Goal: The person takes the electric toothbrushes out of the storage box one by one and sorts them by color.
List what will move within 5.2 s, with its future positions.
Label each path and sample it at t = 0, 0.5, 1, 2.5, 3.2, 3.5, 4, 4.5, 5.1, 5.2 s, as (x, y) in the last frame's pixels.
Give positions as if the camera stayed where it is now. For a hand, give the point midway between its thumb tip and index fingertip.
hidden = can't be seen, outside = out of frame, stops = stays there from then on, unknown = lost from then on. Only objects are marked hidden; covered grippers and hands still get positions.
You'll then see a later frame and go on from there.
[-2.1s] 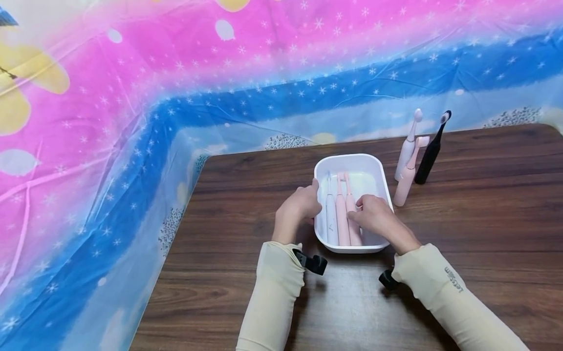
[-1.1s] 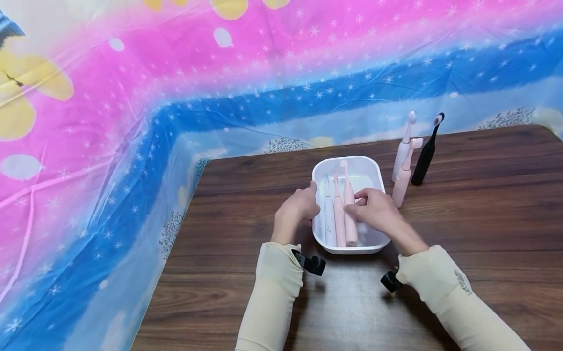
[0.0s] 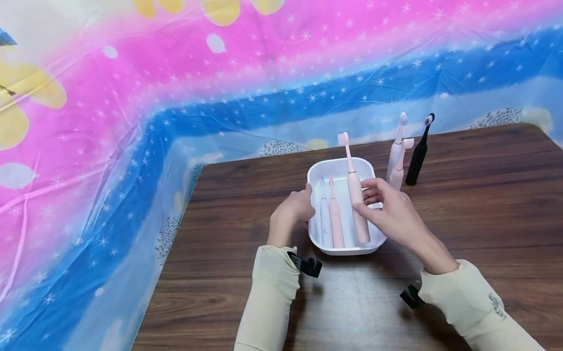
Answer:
pink electric toothbrush: (355, 192) (375, 190) (399, 182) (427, 175) (420, 176) stops
right hand: (348, 194) (367, 195) (389, 189) (417, 178) (410, 178) (411, 178) (410, 180) (414, 179) (422, 180) (420, 180)

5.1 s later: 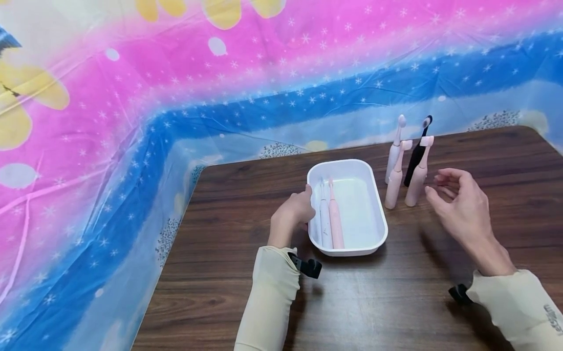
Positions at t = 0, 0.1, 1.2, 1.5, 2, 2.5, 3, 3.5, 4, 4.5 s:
right hand: (421, 180) (418, 181) (351, 194) (345, 195) (338, 198) (330, 211) (330, 213) (329, 212) stops

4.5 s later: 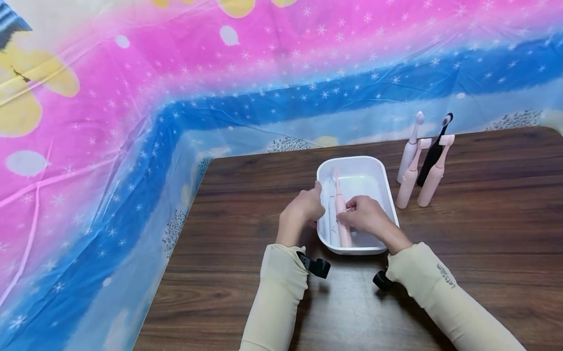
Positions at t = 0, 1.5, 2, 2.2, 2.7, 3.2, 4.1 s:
pink electric toothbrush: (342, 211) (372, 182) (400, 180) (413, 178) (427, 181) (425, 192) (420, 200)
right hand: (334, 211) (361, 182) (385, 183) (396, 182) (409, 185) (409, 193) (404, 201)

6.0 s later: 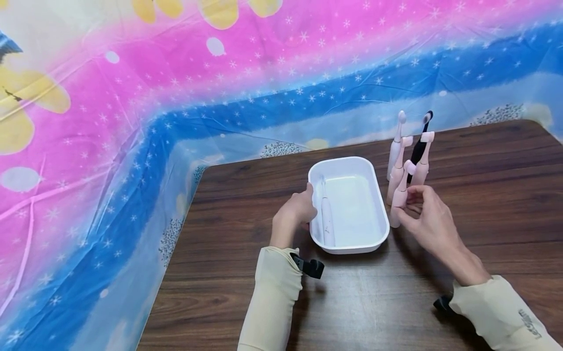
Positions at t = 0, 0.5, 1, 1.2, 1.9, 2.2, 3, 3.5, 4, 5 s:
white electric toothbrush: (326, 214) (326, 214) (326, 214) (326, 214) (326, 214) (326, 214) (325, 214) (323, 212) (330, 207) (336, 201)
right hand: (392, 199) (405, 199) (390, 202) (373, 202) (338, 201) (332, 202) (320, 215) (317, 217) (323, 206) (330, 206)

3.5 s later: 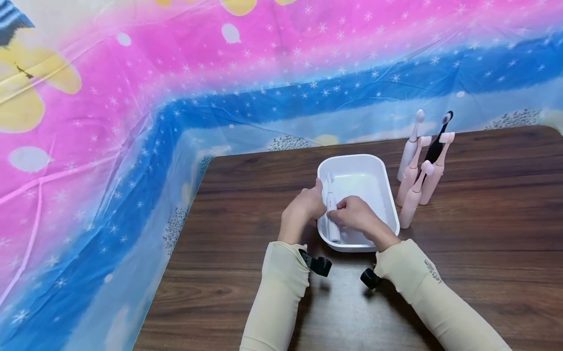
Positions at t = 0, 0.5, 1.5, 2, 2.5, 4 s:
white electric toothbrush: (332, 210) (339, 204) (348, 199) (364, 207) (398, 213) (440, 192)
right hand: (325, 214) (332, 203) (342, 204) (358, 215) (387, 223) (427, 197)

